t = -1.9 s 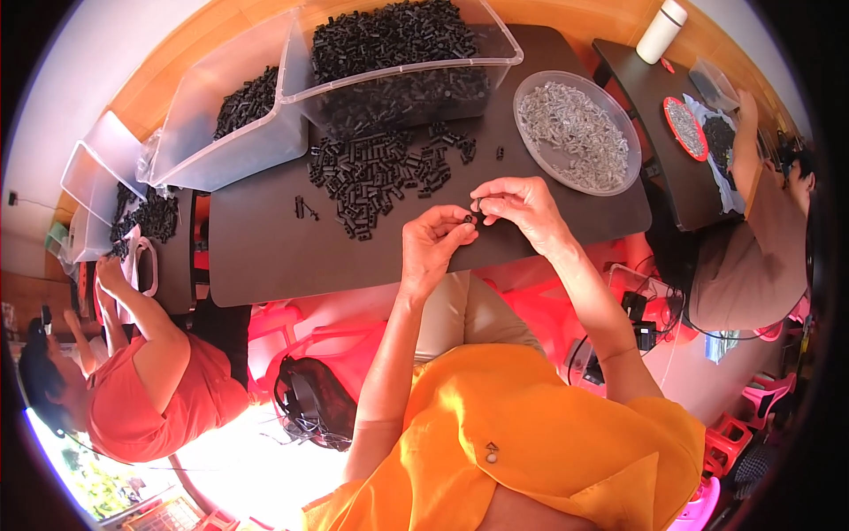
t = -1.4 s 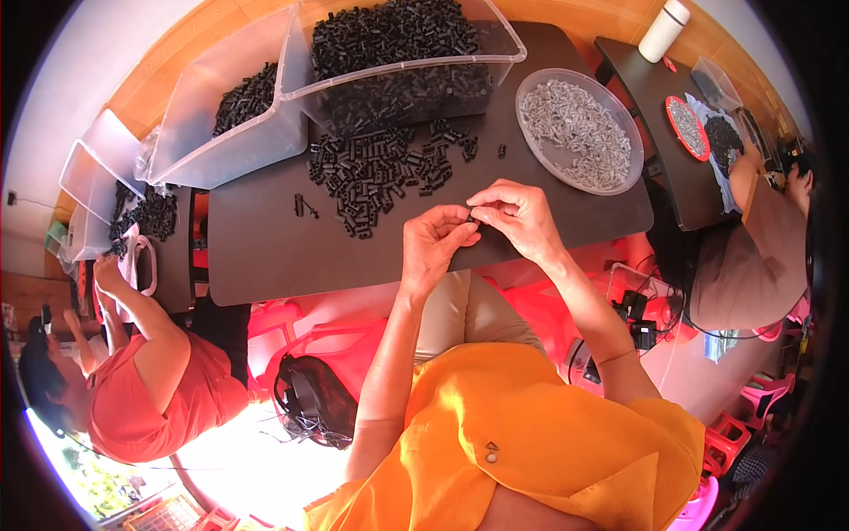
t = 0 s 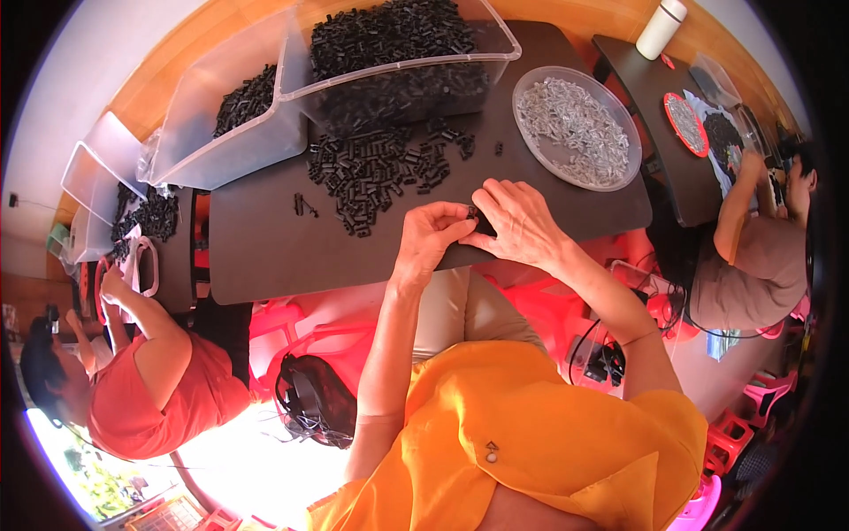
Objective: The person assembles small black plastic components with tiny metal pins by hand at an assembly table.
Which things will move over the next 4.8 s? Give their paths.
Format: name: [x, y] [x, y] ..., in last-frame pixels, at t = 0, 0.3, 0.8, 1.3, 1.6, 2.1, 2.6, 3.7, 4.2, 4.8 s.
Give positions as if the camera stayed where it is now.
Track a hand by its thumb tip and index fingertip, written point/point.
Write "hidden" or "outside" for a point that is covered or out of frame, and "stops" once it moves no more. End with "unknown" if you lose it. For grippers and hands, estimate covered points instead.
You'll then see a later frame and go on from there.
small black plastic piece: [499, 149] [499, 149] [499, 149] [499, 149] [499, 149] [488, 172] [477, 197] [463, 201] stops
left hand: [470, 221]/[469, 214] [472, 225]/[472, 217] [470, 227]/[473, 221] [467, 216]/[468, 212] [255, 121]/[254, 117] [360, 151]/[346, 130] [471, 209]/[477, 178] [460, 208]/[463, 196] stops
right hand: [470, 233]/[486, 207] [473, 232]/[488, 214] [473, 227]/[488, 212] [464, 228]/[484, 209] [512, 163]/[521, 173] [499, 158]/[500, 146] [487, 196]/[490, 175] [556, 147]/[557, 141] [561, 145]/[561, 143] [477, 196]/[478, 190]

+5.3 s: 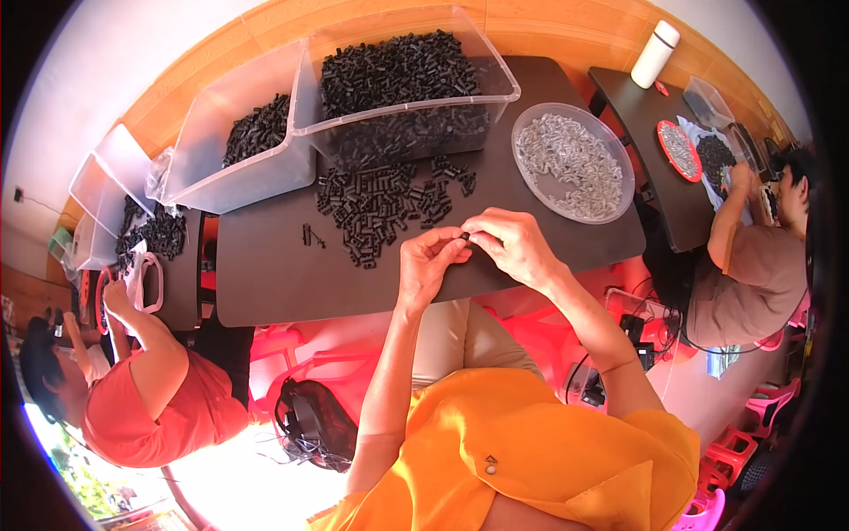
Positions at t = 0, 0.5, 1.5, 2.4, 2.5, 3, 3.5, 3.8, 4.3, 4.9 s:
small black plastic piece: [468, 189] [466, 190] [469, 230] [466, 228] [465, 228] [464, 226] [474, 244] [474, 243] [471, 246] hidden
right hand: [475, 232]/[471, 224] [464, 194]/[472, 189] [475, 229]/[470, 223] [470, 233]/[472, 231] [471, 235]/[472, 234] [472, 245]/[470, 215] [467, 245]/[478, 232] [467, 243]/[480, 232] [463, 247]/[477, 236] [482, 208]/[495, 213]

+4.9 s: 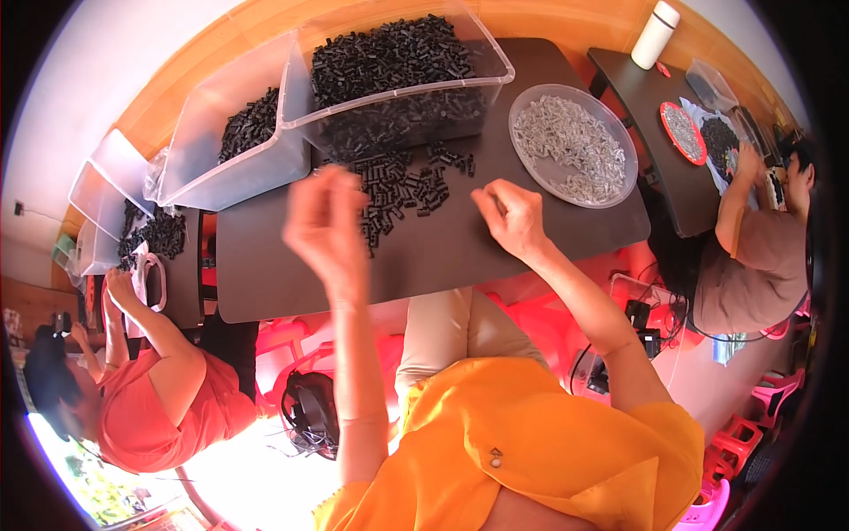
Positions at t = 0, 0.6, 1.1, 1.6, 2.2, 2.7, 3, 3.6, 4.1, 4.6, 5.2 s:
small black plastic piece: [471, 169] hidden hidden [492, 200] [484, 233] [472, 238] [465, 228] [461, 229] [465, 232] [467, 231] hidden
tiny metal pin: hidden hidden hidden hidden hidden hidden hidden [511, 189] [469, 229] hidden hidden
left hand: [344, 178]/[342, 173] [391, 197]/[379, 171] [432, 311]/[415, 270] [522, 358]/[542, 347] [479, 242]/[478, 217] [470, 242]/[470, 233] [462, 231]/[463, 223] stops
right hand: [476, 194]/[490, 199] [462, 180]/[480, 166] [477, 175]/[487, 172] [497, 201]/[501, 193] [496, 235]/[493, 224] [514, 224]/[507, 208] [567, 164]/[565, 157] [522, 185]/[518, 184] [476, 229]/[476, 223] [464, 193]/[462, 190] [447, 166]/[440, 165]

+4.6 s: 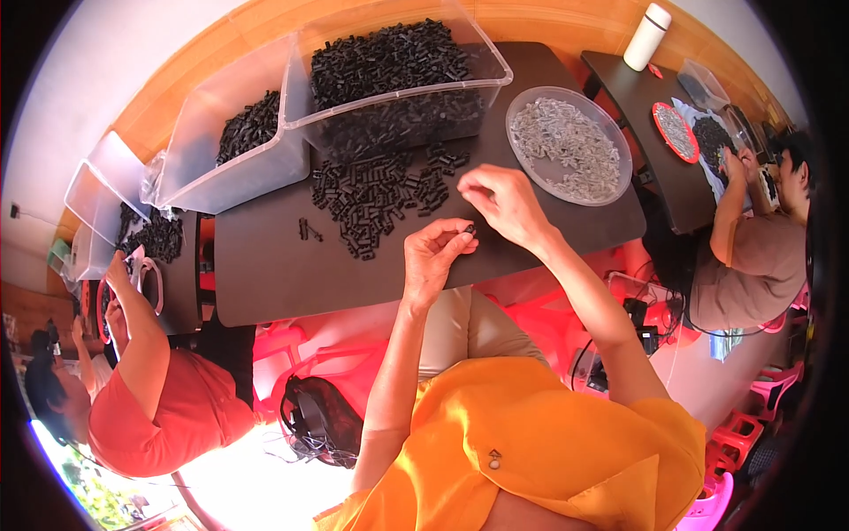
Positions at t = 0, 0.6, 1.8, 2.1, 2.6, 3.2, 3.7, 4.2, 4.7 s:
small black plastic piece: hidden [437, 158] [476, 229] [474, 231] [474, 237] [473, 222] [481, 237] [480, 239] hidden
right hand: [468, 193]/[466, 190] [450, 167]/[443, 167] [476, 220]/[470, 215] [477, 221]/[472, 217] [477, 225]/[474, 223] [482, 235]/[476, 213] [473, 240]/[488, 224] [475, 241]/[488, 230] [482, 236]/[498, 216]

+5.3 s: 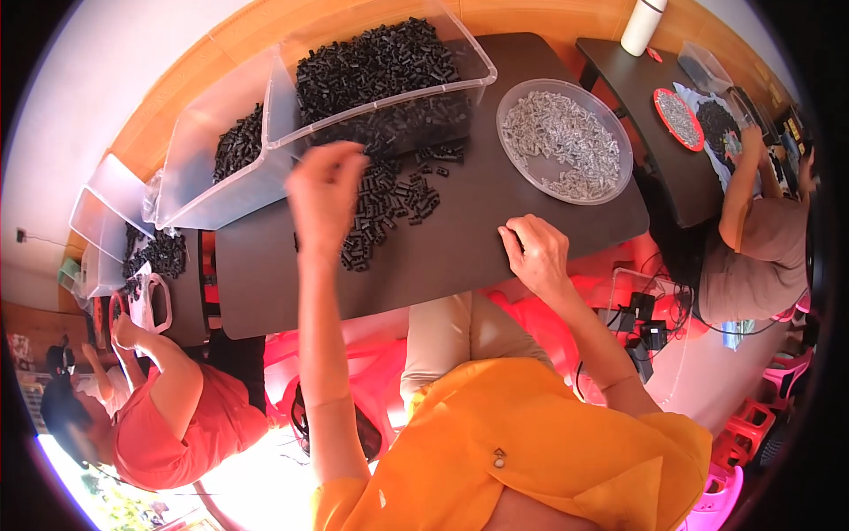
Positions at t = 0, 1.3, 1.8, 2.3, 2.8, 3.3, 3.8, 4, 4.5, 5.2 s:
small black plastic piece: hidden [462, 233] [453, 233] [505, 178] [527, 164] [547, 152] [549, 156] [550, 154] [547, 156] [551, 162]
left hand: [357, 158]/[349, 149] [458, 234]/[458, 226] [445, 230]/[447, 225] [501, 170]/[506, 171] [548, 156]/[543, 155] [545, 140]/[545, 146] [549, 142]/[549, 149] [549, 141]/[550, 149] [547, 143]/[549, 149] [549, 151]/[546, 148]
right hand: [507, 228]/[516, 231] [563, 158]/[565, 156] [544, 149]/[542, 145] [553, 144]/[546, 140] [553, 153]/[556, 141] [557, 144]/[566, 133] [556, 143]/[552, 142] [557, 142]/[553, 139] [557, 144]/[553, 140] [564, 143]/[559, 144]

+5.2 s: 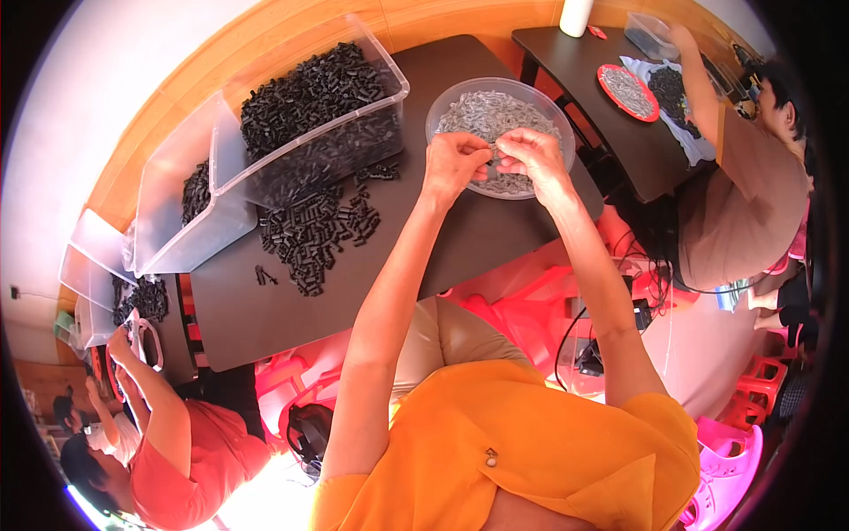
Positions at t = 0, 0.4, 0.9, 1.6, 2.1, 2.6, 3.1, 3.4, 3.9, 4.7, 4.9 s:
small black plastic piece: [492, 162] [492, 161] [494, 160] [481, 163] [460, 220] [392, 260] [388, 256] [391, 257] [387, 256] [394, 260] [395, 262]
tiny metal pin: [494, 147] [495, 145] [495, 145] [484, 156] [462, 216] hidden hidden hidden hidden hidden hidden
small black plastic piece: hidden hidden hidden hidden hidden hidden hidden [380, 209] [394, 242] [390, 258] [392, 261]
left hand: [488, 151]/[486, 148] [492, 151]/[488, 143] [492, 148]/[492, 151] [473, 147]/[476, 150] [457, 225]/[457, 215] [394, 265]/[394, 255] [388, 261]/[387, 252] [390, 263]/[389, 253] [387, 262]/[386, 253] [393, 265]/[395, 255] [393, 265]/[396, 255]
right hand: [502, 140]/[498, 142] [507, 138]/[500, 138] [502, 144]/[497, 139] [495, 160]/[492, 154] [466, 215]/[463, 210] [402, 236]/[400, 234] [383, 205]/[381, 203] [385, 208]/[383, 202] [395, 238]/[392, 237] [396, 251]/[395, 249] [395, 254]/[394, 252]

